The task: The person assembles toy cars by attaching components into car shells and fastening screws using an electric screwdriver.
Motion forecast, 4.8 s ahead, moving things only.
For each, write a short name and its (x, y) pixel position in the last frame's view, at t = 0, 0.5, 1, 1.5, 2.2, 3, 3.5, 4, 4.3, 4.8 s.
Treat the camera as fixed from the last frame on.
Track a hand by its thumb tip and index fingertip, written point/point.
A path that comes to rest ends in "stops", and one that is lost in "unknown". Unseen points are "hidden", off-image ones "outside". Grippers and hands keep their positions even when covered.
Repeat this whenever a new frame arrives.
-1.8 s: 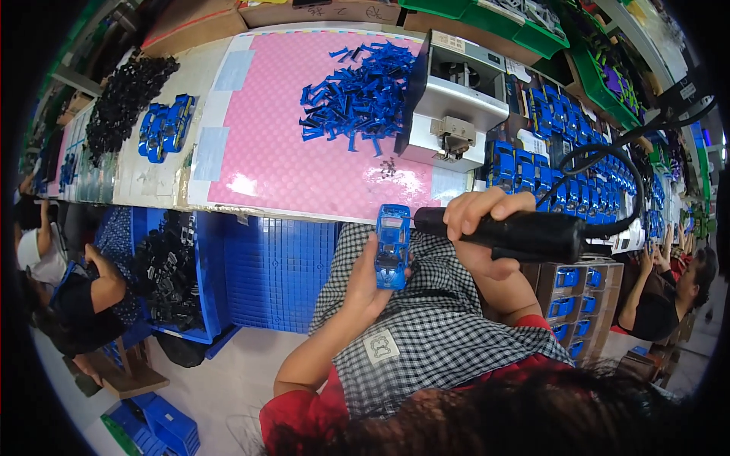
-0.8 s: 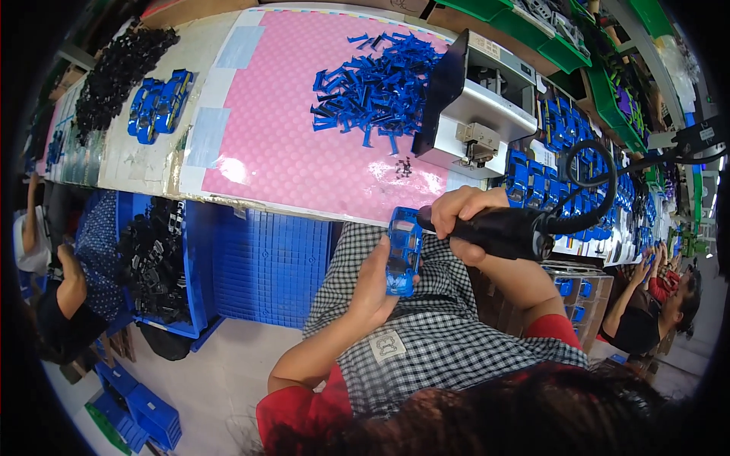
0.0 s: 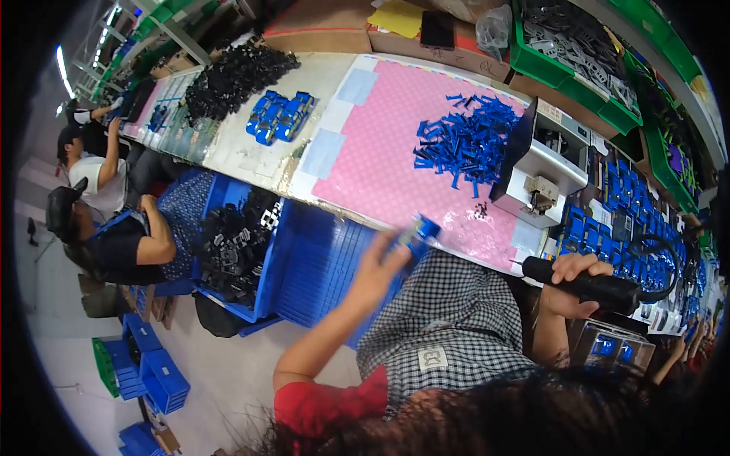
black electric screwdriver: (582, 285) (566, 291) (599, 322) (598, 324) (562, 289) (565, 297) (562, 301) stops
blue toy car shell: (413, 241) (299, 106) (305, 118) stops
blue toy car shell: (571, 231) (571, 231) (575, 238) (521, 266) (447, 217) stops
small blue plastic spoiler: hidden hidden hidden hidden hidden (399, 190) (401, 188) (439, 178) stops
left hand: (405, 250)/(403, 232) (301, 118)/(294, 100) (558, 269)/(589, 245) (505, 298)/(543, 249) (444, 252)/(464, 194) (403, 198)/(395, 184) (404, 189)/(410, 181) (439, 179)/(445, 175) (439, 183)/(441, 176) (435, 181)/(437, 176)
right hand: (594, 312)/(591, 270) (550, 314)/(561, 275) (595, 341)/(603, 311) (598, 342)/(603, 314) (542, 312)/(559, 274) (543, 317)/(564, 284) (540, 322)/(562, 289) stops

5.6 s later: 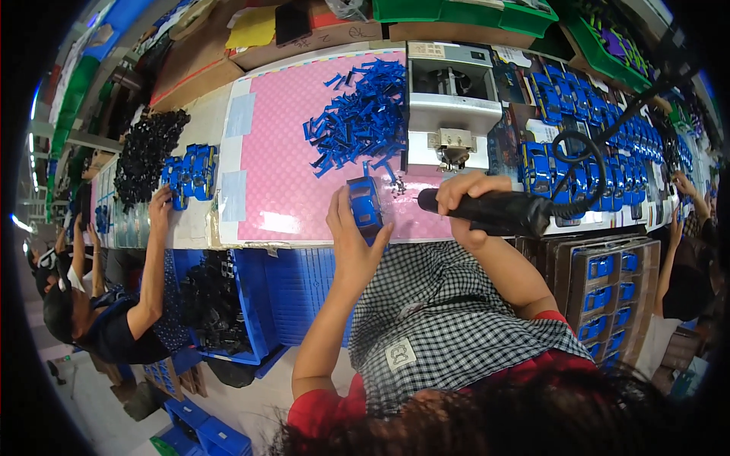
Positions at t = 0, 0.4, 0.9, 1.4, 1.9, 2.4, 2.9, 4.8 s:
black electric screwdriver: (487, 210) (473, 201) (517, 240) (543, 258) (546, 289) (548, 297) (545, 300) (541, 290)
blue toy car shell: (366, 209) (368, 214) (365, 214) (365, 214) (365, 214) (365, 214) (365, 214) (421, 280)
small blue plastic spoiler: (359, 180) (360, 182) (359, 181) (359, 181) (359, 181) (359, 181) (359, 181) (431, 242)
left hand: (389, 226)/(348, 189) (377, 240)/(367, 216) (422, 221)/(423, 207) (424, 231)/(420, 228) (414, 251)/(429, 268) (424, 264)/(433, 273) (423, 263)/(432, 276) (406, 252)/(428, 251)
right hand: (474, 247)/(474, 189) (462, 232)/(461, 179) (526, 290)/(519, 221) (560, 317)/(551, 246) (567, 345)/(563, 280) (566, 351)/(560, 287) (566, 353)/(555, 289) (550, 355)/(552, 282)

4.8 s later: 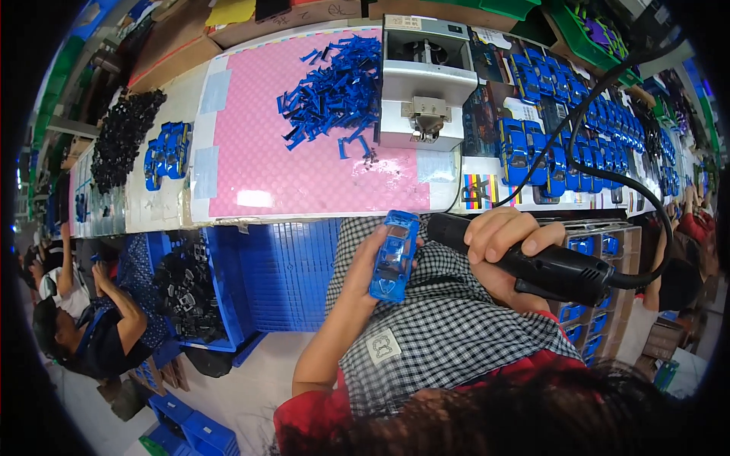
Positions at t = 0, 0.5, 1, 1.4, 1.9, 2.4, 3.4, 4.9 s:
black electric screwdriver: (520, 256) (463, 220) (437, 200) (437, 198) (438, 201) (432, 212) (447, 202) (408, 210)
blue toy car shell: (395, 256) (389, 257) (391, 255) (391, 257) (391, 259) (390, 261) (390, 240) (400, 243)
small blue plastic spoiler: (404, 215) (392, 218) (393, 218) (393, 219) (394, 220) (394, 222) (388, 199) (394, 203)
left hand: (377, 226)/(401, 226) (375, 226)/(397, 227) (376, 225)/(398, 225) (376, 226)/(399, 227) (376, 226)/(399, 227) (377, 226)/(397, 227) (371, 207)/(394, 208) (378, 213)/(394, 215)
right hand: (535, 327)/(533, 247) (466, 263)/(452, 200) (432, 232)/(424, 182) (433, 233)/(426, 183) (437, 237)/(428, 184) (418, 251)/(414, 200) (443, 249)/(436, 184) (403, 258)/(383, 200)

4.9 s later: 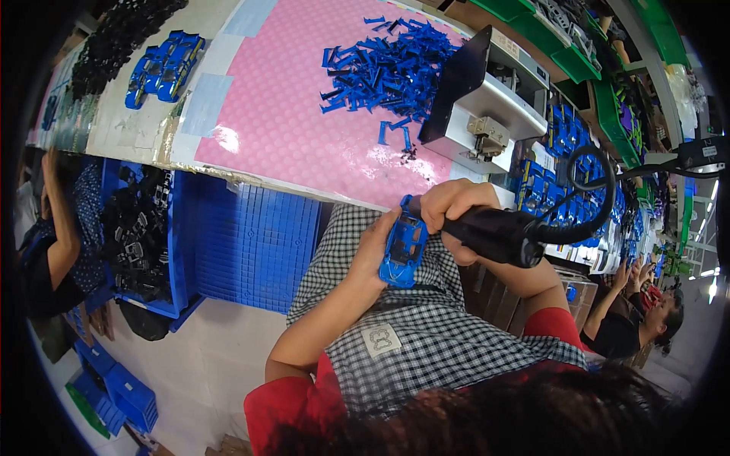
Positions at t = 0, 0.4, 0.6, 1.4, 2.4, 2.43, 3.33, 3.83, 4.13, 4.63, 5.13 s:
black electric screwdriver: (481, 229) (538, 222) (542, 249) (533, 254) (523, 253) (522, 253) (528, 259) (535, 246) (511, 220) stops
blue toy car shell: (404, 244) (403, 251) (395, 258) (358, 232) (353, 150) (349, 152) (345, 206) (402, 252) stops
small blue plastic spoiler: (411, 203) (410, 209) (367, 221) stops
left hand: (394, 209)/(408, 214) (398, 221)/(409, 222) (409, 251)/(401, 223) (347, 205)/(361, 196) (365, 157)/(351, 116) (366, 153)/(348, 113) (334, 164)/(370, 166) (401, 212)/(425, 225) stops
right hand: (463, 274)/(455, 210) (570, 250)/(548, 202) (557, 284)/(549, 232) (526, 283)/(528, 235) (508, 278)/(515, 233) (509, 278)/(515, 233) (509, 291)/(524, 243) (537, 286)/(526, 227) (497, 238)/(499, 198) (493, 238)/(495, 196) (489, 247)/(496, 191)

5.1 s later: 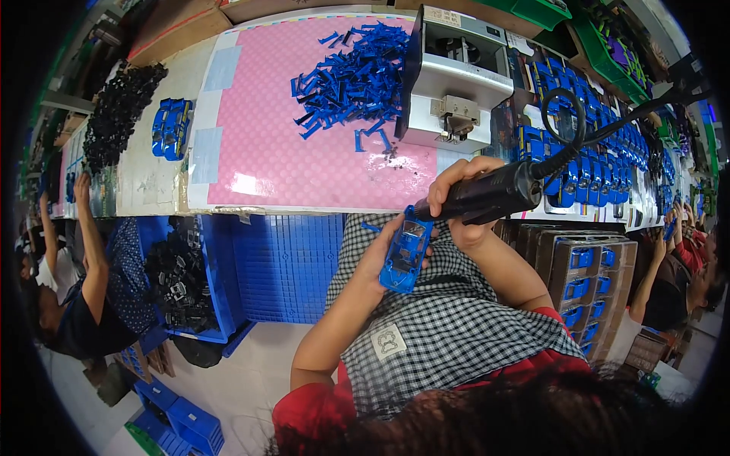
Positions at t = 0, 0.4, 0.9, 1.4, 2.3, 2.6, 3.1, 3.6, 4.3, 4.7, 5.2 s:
black electric screwdriver: (482, 195) (479, 192) (482, 196) (482, 198) (472, 204) (498, 232) (517, 212) (495, 170) (481, 152) (473, 141) (476, 172)
blue toy car shell: (406, 251) (407, 251) (407, 253) (407, 254) (410, 248) (413, 254) (408, 229) (409, 229) (408, 230) (410, 234) (413, 235)
left hand: (399, 214)/(425, 219) (400, 213)/(422, 220) (402, 215)/(425, 220) (399, 215)/(426, 221) (397, 214)/(420, 219) (396, 219)/(425, 227) (395, 190)/(423, 202) (394, 189)/(426, 202) (394, 190)/(425, 203) (396, 192)/(424, 207) (399, 193)/(422, 210)
right hand: (464, 232)/(465, 171) (453, 225)/(470, 166) (459, 225)/(479, 171) (456, 237)/(484, 168) (445, 239)/(442, 186) (460, 265)/(513, 196) (487, 261)/(505, 167) (482, 204)/(484, 132) unknown

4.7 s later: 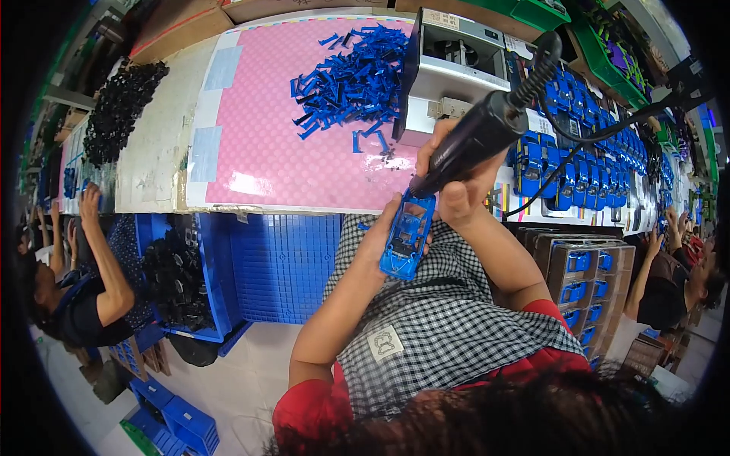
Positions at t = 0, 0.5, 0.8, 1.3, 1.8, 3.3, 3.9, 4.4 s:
black electric screwdriver: (470, 142) (473, 173) (505, 194) (518, 212) (512, 213) (512, 227) (513, 226) (509, 231)
blue toy car shell: (407, 236) (410, 237) (410, 233) (312, 164) (297, 166) (294, 180) stops
small blue plastic spoiler: (365, 227) (365, 227) (365, 227) (365, 227) (365, 227) (313, 136) (308, 145) (308, 147)
left hand: (394, 194)/(422, 209) (397, 195)/(419, 212) (399, 193)/(423, 209) (321, 168)/(310, 141) (313, 167)/(296, 139) (295, 141)/(304, 135) (294, 145)/(305, 139) (295, 145)/(306, 140)
right hand: (450, 198)/(481, 112) (438, 200)/(462, 143) (494, 233)/(545, 148) (502, 244)/(533, 173) (491, 243)/(517, 183) (479, 257)/(518, 200) (479, 253)/(519, 202) (474, 259)/(516, 210)

